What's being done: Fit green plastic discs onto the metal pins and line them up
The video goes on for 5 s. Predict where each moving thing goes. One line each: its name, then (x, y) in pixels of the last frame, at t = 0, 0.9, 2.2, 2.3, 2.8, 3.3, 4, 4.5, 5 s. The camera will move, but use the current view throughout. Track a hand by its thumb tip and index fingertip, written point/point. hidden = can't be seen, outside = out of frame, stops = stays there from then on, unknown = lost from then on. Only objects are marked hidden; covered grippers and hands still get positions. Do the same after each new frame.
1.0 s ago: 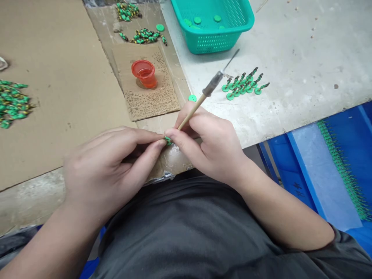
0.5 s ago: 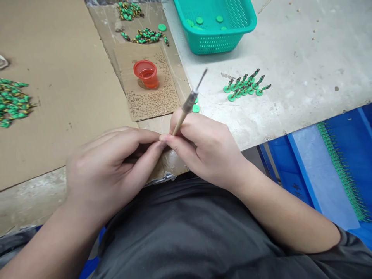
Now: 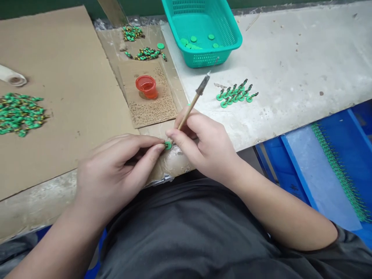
wooden glue applicator with metal tip: (193, 102) (171, 97) (172, 104) (164, 108) (204, 96) (208, 111) (199, 120) (182, 118) (226, 118)
green plastic disc: (169, 145) (169, 146) hidden hidden (168, 145) (168, 148) (165, 149) (163, 149) (155, 162)
small green and gold figurine pin: (165, 143) hidden hidden hidden (165, 142) (166, 147) (163, 147) (160, 148) (149, 154)
left hand: (160, 146)/(164, 146) (160, 146)/(165, 144) (159, 146)/(165, 147) (157, 147)/(164, 148) (159, 148)/(164, 147) (165, 149)/(167, 148) (165, 149)/(165, 152) (159, 150)/(164, 146) (145, 143)/(150, 149)
right hand: (165, 129)/(173, 143) (154, 132)/(163, 144) (154, 138)/(158, 148) (153, 140)/(157, 148) (167, 127)/(171, 138) (167, 142)/(173, 153) (160, 146)/(164, 156) (158, 142)/(164, 153) (188, 138)/(194, 145)

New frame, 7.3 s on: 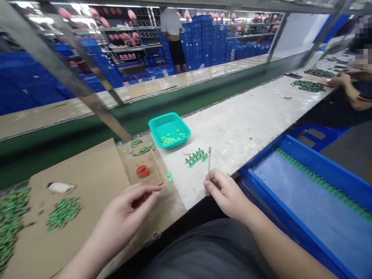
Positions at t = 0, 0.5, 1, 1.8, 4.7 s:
wooden glue applicator with metal tip: (209, 170) (185, 181) (140, 131) (182, 195) (150, 188)
green plastic disc: (170, 179) (169, 182) (144, 197) (148, 214) (153, 217)
left hand: (161, 190)/(160, 191) (175, 175)/(172, 168) (139, 201)/(143, 205) (148, 219)/(143, 214) (144, 256)/(151, 229)
right hand: (204, 181)/(204, 186) (184, 182)/(175, 182) (134, 130)/(141, 137) (160, 197)/(178, 195) (135, 197)/(139, 204)

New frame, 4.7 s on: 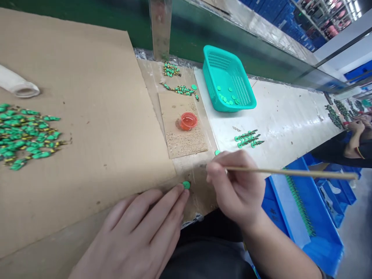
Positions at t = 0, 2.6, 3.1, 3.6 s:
wooden glue applicator with metal tip: (278, 172) (213, 91) (215, 91) (261, 109)
right hand: (206, 164)/(212, 176) (184, 105)/(196, 121) (186, 104)/(199, 121) (202, 122)/(209, 140)

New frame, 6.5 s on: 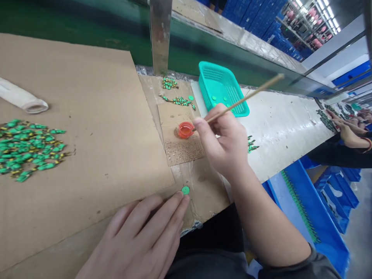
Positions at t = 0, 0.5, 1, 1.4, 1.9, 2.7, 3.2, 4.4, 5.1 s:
wooden glue applicator with metal tip: (235, 105) (242, 182) (241, 181) (249, 180) (220, 216) (227, 225) outside (239, 175) (235, 182)
green plastic disc: hidden hidden (187, 189) (187, 190) (189, 206) (184, 216) hidden (188, 198) (190, 198)
small green and gold figurine pin: hidden hidden hidden hidden hidden hidden outside (188, 198) (191, 199)
right hand: (193, 121)/(203, 137) (195, 187)/(201, 199) (192, 186)/(200, 199) (211, 179)/(208, 186) (198, 201)/(184, 208) (195, 213)/(189, 208) outside (229, 185)/(230, 183) (226, 190)/(222, 195)

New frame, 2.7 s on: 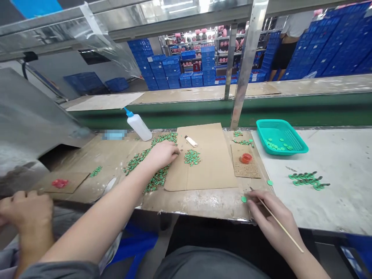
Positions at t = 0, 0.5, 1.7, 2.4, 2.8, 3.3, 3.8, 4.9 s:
wooden glue applicator with metal tip: (276, 219) (275, 224) (283, 182) (282, 189) (272, 187) (266, 191) (267, 184) (247, 177)
green plastic disc: (244, 200) hidden (247, 194) (248, 195) (253, 197) (250, 196) (248, 195) hidden
small green and gold figurine pin: hidden (220, 187) (246, 191) (248, 193) (248, 193) (248, 193) (248, 194) hidden
left hand: (184, 152)/(182, 145) (221, 182)/(213, 185) (244, 190)/(244, 192) (245, 195)/(250, 195) stops
right hand: (251, 200)/(247, 198) (240, 201)/(234, 198) (274, 186)/(273, 183) (272, 190)/(270, 194) (262, 188)/(252, 187) (259, 192)/(251, 191) (257, 186)/(252, 189) (246, 187)/(242, 192)

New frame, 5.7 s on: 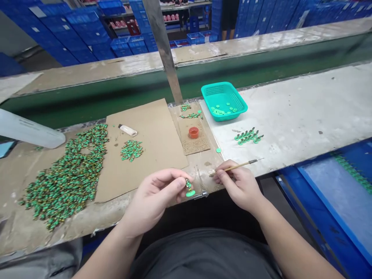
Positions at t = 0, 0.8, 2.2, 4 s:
wooden glue applicator with metal tip: (237, 167) (288, 192) (270, 197) (201, 114)
green plastic disc: (191, 194) (253, 139) hidden hidden
small green and gold figurine pin: (188, 184) (254, 135) hidden hidden
green plastic disc: (219, 150) hidden (191, 172) hidden
left hand: (193, 176)/(192, 183) (253, 133)/(251, 136) (185, 174)/(187, 173) unknown
right hand: (217, 170)/(217, 177) (273, 187)/(268, 195) (253, 192)/(239, 159) (188, 118)/(194, 127)

